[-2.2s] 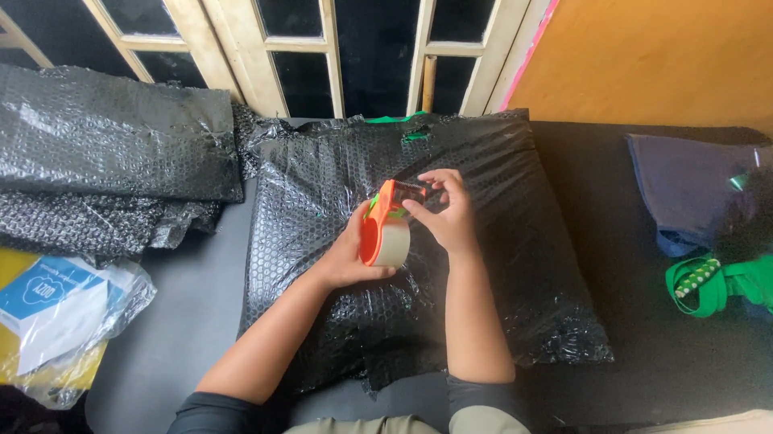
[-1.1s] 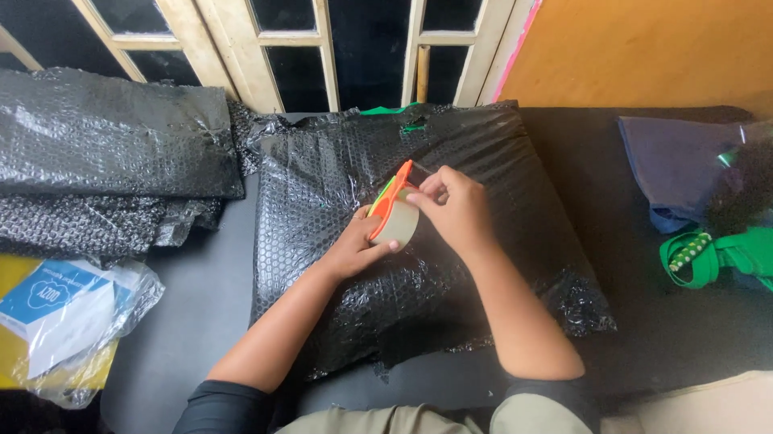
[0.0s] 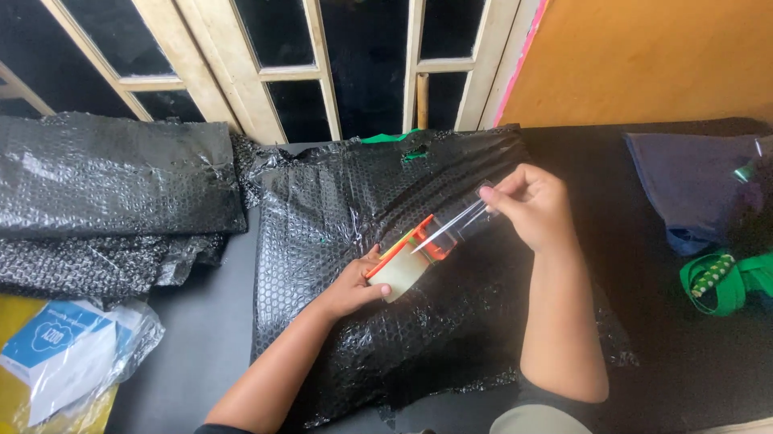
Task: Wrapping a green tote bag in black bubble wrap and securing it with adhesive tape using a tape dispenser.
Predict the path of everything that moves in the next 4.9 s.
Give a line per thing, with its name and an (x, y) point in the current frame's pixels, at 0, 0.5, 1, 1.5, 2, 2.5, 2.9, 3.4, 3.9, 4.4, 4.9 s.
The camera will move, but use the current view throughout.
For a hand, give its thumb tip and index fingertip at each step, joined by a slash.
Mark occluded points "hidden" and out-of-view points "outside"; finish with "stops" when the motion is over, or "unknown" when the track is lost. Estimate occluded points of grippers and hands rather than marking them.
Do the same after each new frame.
orange tape dispenser: (406, 259) (408, 264) (412, 272) (399, 282) (397, 290) (400, 287) (400, 287) (405, 286) (422, 297) (419, 293) (418, 286)
clear tape strip: (459, 221) (441, 234) (440, 244) (445, 228) (373, 222) (351, 229) (348, 233) (350, 236) stops
left hand: (398, 294)/(384, 296) (404, 307)/(392, 304) (404, 314)/(394, 307) (393, 330)/(379, 321) (385, 337)/(371, 318) (384, 333)/(368, 315) (385, 331)/(371, 313) (388, 330)/(375, 314) (404, 335)/(392, 315) (403, 332)/(390, 316) (402, 328)/(391, 310)
right hand: (479, 192)/(498, 199) (437, 220)/(450, 223) (437, 231)/(449, 234) (456, 218)/(466, 217) (372, 204)/(382, 200) (352, 225)/(353, 224) (359, 240)/(353, 227) (355, 237)/(348, 235) (348, 240)/(343, 236) (354, 233)/(328, 215) (363, 242)/(343, 246)

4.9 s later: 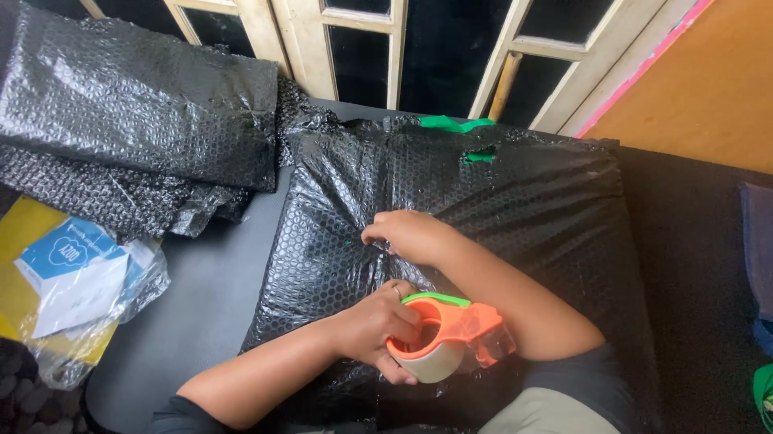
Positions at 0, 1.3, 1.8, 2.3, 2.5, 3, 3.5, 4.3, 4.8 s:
orange tape dispenser: (444, 336) (310, 431) outside outside outside outside outside outside outside
clear tape strip: (380, 246) (385, 202) stops
left hand: (413, 386)/(405, 351) outside outside outside outside outside outside outside outside
right hand: (393, 249)/(369, 247) (388, 373)/(382, 343) outside outside outside outside outside outside outside

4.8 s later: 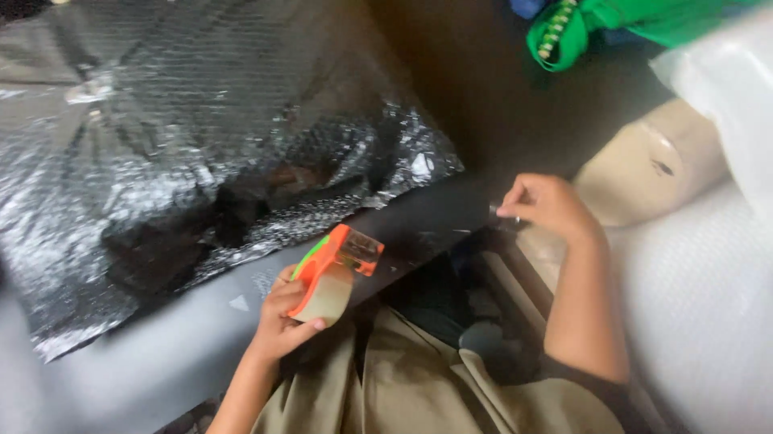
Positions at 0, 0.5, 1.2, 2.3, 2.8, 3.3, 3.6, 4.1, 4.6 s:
orange tape dispenser: (331, 275) (341, 246) (342, 268) (355, 273) (359, 274) (360, 283) (358, 280) (359, 272) (351, 283)
clear tape strip: hidden hidden hidden (394, 315) (401, 237) (389, 237) (463, 219) (482, 233) (482, 227)
left hand: (325, 319)/(312, 314) (349, 292)/(343, 290) (359, 308)/(337, 305) (363, 330)/(330, 313) (357, 322)/(327, 310) (353, 326)/(329, 317) (352, 321)/(329, 315) (352, 315)/(338, 314) (353, 326)/(332, 327)
right hand: (497, 213)/(512, 210) (505, 205)/(533, 189) (366, 244)/(373, 247) (420, 322)/(438, 315) (401, 214)/(412, 211) (382, 227)/(391, 219) (463, 215)/(466, 210) (493, 224)/(484, 224) (382, 254)/(394, 238)

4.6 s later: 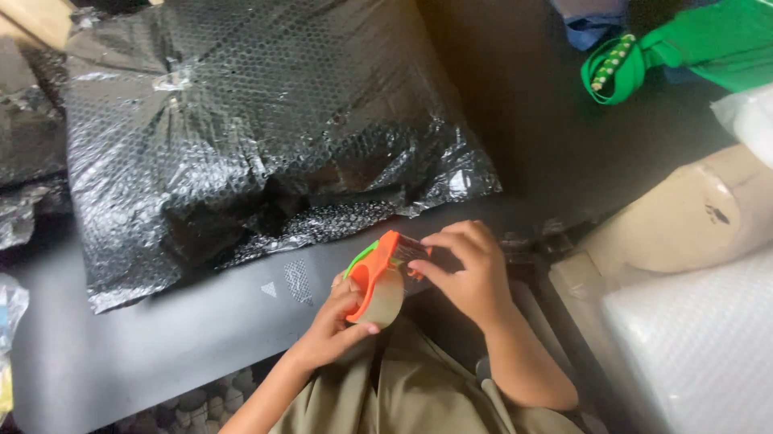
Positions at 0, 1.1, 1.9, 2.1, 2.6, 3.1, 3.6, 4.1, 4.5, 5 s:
clear tape strip: hidden (402, 316) (418, 238) (414, 251) (479, 261) (488, 269) (483, 259) stops
left hand: (375, 323)/(354, 321) (376, 340)/(354, 317) (364, 319)/(339, 314) (356, 321)/(339, 315) (353, 321)/(349, 313) (363, 321)/(351, 316) (368, 325)/(355, 321) (367, 320)/(359, 308) (371, 329)/(348, 310) (363, 331)/(346, 315)
right hand: (415, 256)/(429, 241) (403, 317)/(429, 320) (419, 218)/(430, 218) (409, 230)/(421, 232) (483, 261)/(492, 254) (483, 260)/(486, 252) (403, 267)/(408, 246) (397, 284)/(407, 293) (402, 306)/(423, 310) (442, 239)/(458, 239)

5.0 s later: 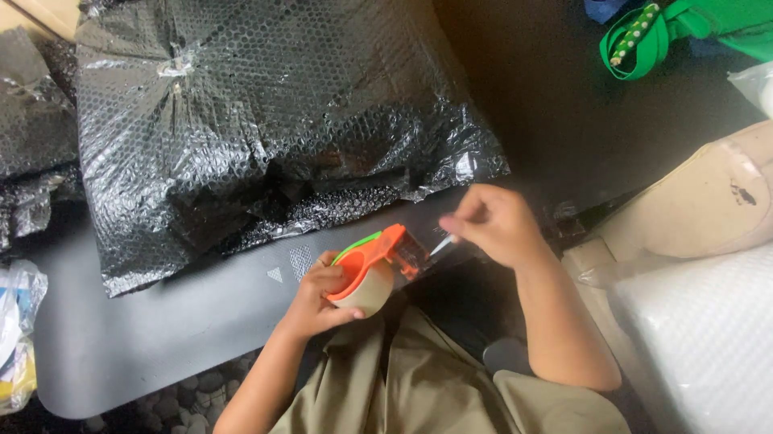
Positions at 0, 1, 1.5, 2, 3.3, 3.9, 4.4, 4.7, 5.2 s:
orange tape dispenser: (371, 271) (362, 273) (364, 271) (362, 280) (353, 270) (355, 270) (355, 282) (339, 269) (336, 270)
clear tape strip: (440, 246) (452, 268) (452, 267) hidden (447, 267) stops
clear tape strip: hidden hidden hidden hidden (384, 219) (382, 236) (390, 228) (401, 237) (412, 284)
left hand: (365, 317)/(349, 301) (346, 315)/(346, 305) (356, 315)/(352, 308) (367, 323)/(351, 320) (353, 315)/(349, 297) (354, 317)/(350, 307) (356, 329)/(354, 313) (330, 323)/(342, 305) (329, 316)/(339, 307)
right hand: (442, 224)/(459, 224) (448, 263)/(450, 250) (444, 249)/(446, 221) (393, 259)/(397, 256) (392, 194)/(417, 196) (371, 213)/(386, 215) (384, 219)/(398, 219) (400, 246)/(415, 232) (414, 288)/(415, 275)

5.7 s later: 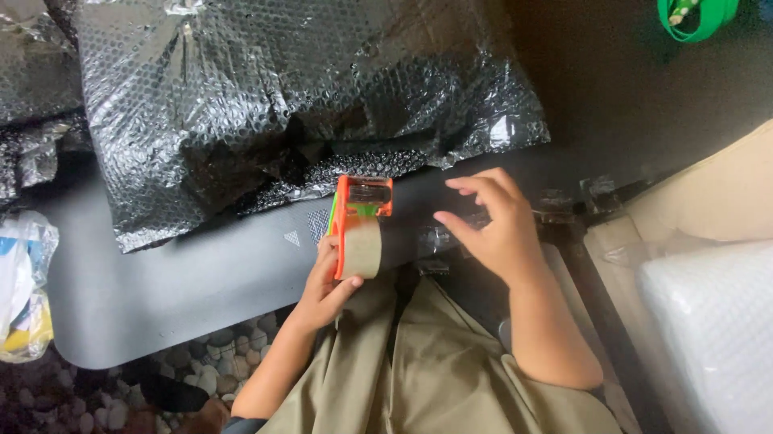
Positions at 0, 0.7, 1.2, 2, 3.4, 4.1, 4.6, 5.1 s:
orange tape dispenser: (359, 227) (363, 226) (362, 236) (377, 251) (108, 264) (125, 261) stops
tote bag wrapped in black bubble wrap: (302, 75) (302, 75) (302, 75) (302, 75) (302, 75) (284, 61) (284, 55) (280, 45)
clear tape strip: hidden hidden (390, 271) (415, 212) (395, 258) hidden hidden hidden
left hand: (360, 277)/(361, 264) (375, 279)/(369, 264) (375, 292)/(364, 263) (375, 300)/(362, 287) (145, 266)/(113, 289) (304, 179)/(294, 158) (312, 184)/(297, 156) (293, 162)/(290, 140)
right hand: (438, 217)/(447, 187) (389, 245)/(394, 247) (401, 271)/(421, 283) (409, 191)/(424, 191) (389, 257)/(407, 219) (338, 173)/(331, 136) (351, 184)/(347, 168) (321, 116)/(324, 121)

